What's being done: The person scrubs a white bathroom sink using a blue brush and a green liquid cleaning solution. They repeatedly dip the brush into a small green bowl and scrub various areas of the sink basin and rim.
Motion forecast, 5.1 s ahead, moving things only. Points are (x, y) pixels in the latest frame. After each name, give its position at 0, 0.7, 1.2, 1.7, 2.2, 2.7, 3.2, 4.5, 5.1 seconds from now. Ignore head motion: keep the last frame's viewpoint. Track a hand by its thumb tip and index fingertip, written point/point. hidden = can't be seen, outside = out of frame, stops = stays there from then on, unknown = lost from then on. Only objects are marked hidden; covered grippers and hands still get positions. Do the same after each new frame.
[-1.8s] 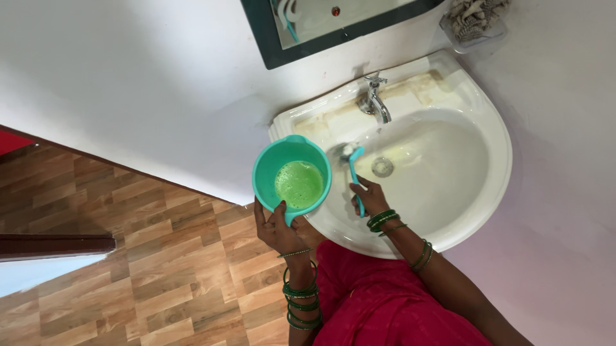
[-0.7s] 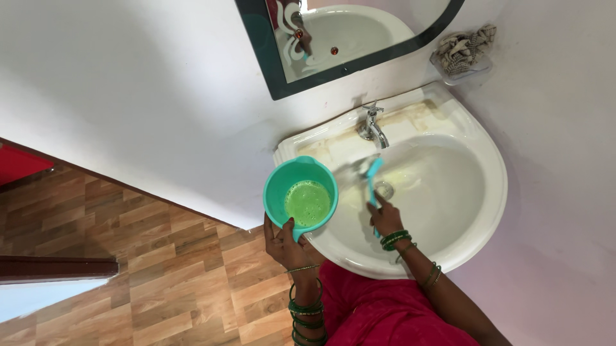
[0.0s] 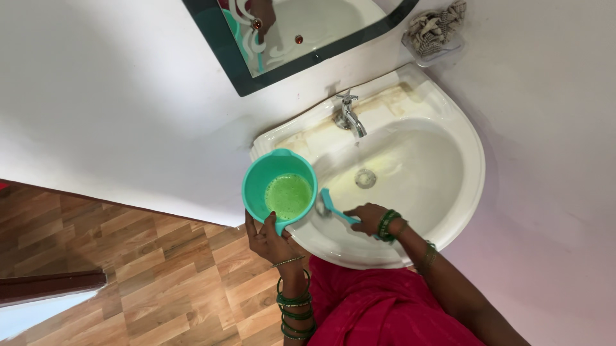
teal green plastic mug: (279, 188) (276, 189) (275, 193) (268, 187) (267, 188) (268, 188) (263, 191) (270, 194) (297, 202)
blue scrub brush: (345, 217) (338, 201) (340, 200) (339, 194) (340, 197) (333, 199) (350, 220) (354, 212) (377, 209)
left hand: (272, 215)/(250, 204) (269, 217)/(247, 205) (267, 218)/(245, 208) (260, 215)/(237, 204) (260, 216)/(238, 206) (260, 217)/(237, 206) (256, 220)/(233, 212) (264, 225)/(241, 215) (298, 232)/(271, 228)
right hand: (356, 227)/(346, 213) (335, 208)/(337, 200) (340, 208)/(341, 196) (346, 208)/(340, 189) (350, 210)/(340, 192) (344, 214)/(332, 193) (360, 232)/(348, 217) (373, 222)/(356, 205) (401, 210)/(381, 204)

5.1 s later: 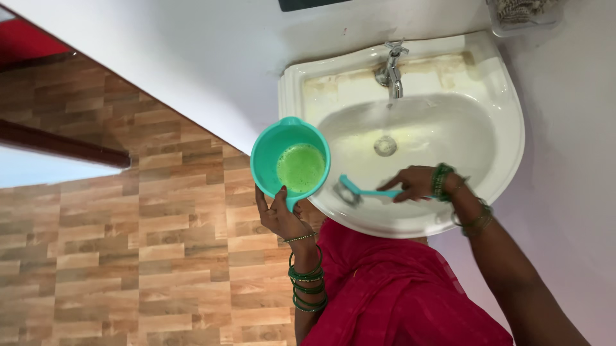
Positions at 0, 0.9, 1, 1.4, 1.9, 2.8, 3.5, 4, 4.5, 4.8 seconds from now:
teal green plastic mug: (291, 161) (324, 196) (326, 195) (325, 188) (319, 187) (314, 181) (306, 179) (301, 177) stops
blue scrub brush: (375, 193) (370, 152) (357, 166) (385, 143) (378, 184) (371, 176) (364, 153) (362, 180) (370, 187) (351, 170)
left hand: (282, 189)/(260, 178) (321, 226)/(292, 218) (324, 226)/(295, 218) (322, 217)/(293, 211) (311, 213)/(286, 207) (302, 207)/(282, 200) (294, 205)/(275, 198) (290, 203)/(272, 197) stops
right hand: (399, 202)/(381, 190) (380, 169)/(379, 166) (372, 180)/(370, 174) (398, 147)/(394, 141) (398, 187)/(387, 178) (391, 181)/(381, 172) (380, 162)/(372, 153) (382, 177)/(372, 175) (392, 180)/(379, 179) (363, 173)/(355, 169)

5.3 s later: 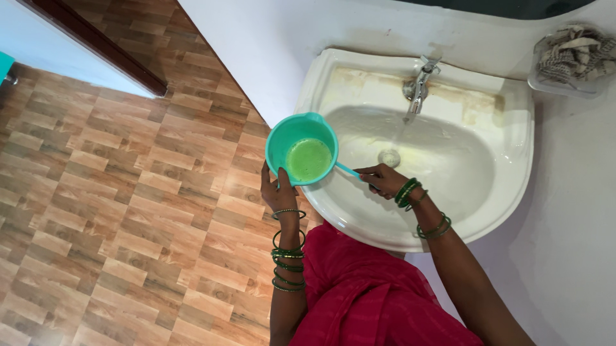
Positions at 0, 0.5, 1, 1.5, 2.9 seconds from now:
teal green plastic mug: (301, 149) (299, 146) (300, 149) (302, 148) (316, 141)
blue scrub brush: (347, 170) (352, 171) (380, 204) (358, 173) (363, 169)
left hand: (281, 168)/(269, 158) (279, 166)/(268, 156) (280, 168)/(268, 157) (282, 167)/(267, 154) (293, 157)/(281, 139)
right hand: (361, 177)/(354, 171) (368, 177)/(363, 173) (403, 201)/(397, 201) (372, 177)/(368, 173) (370, 180)/(364, 164)

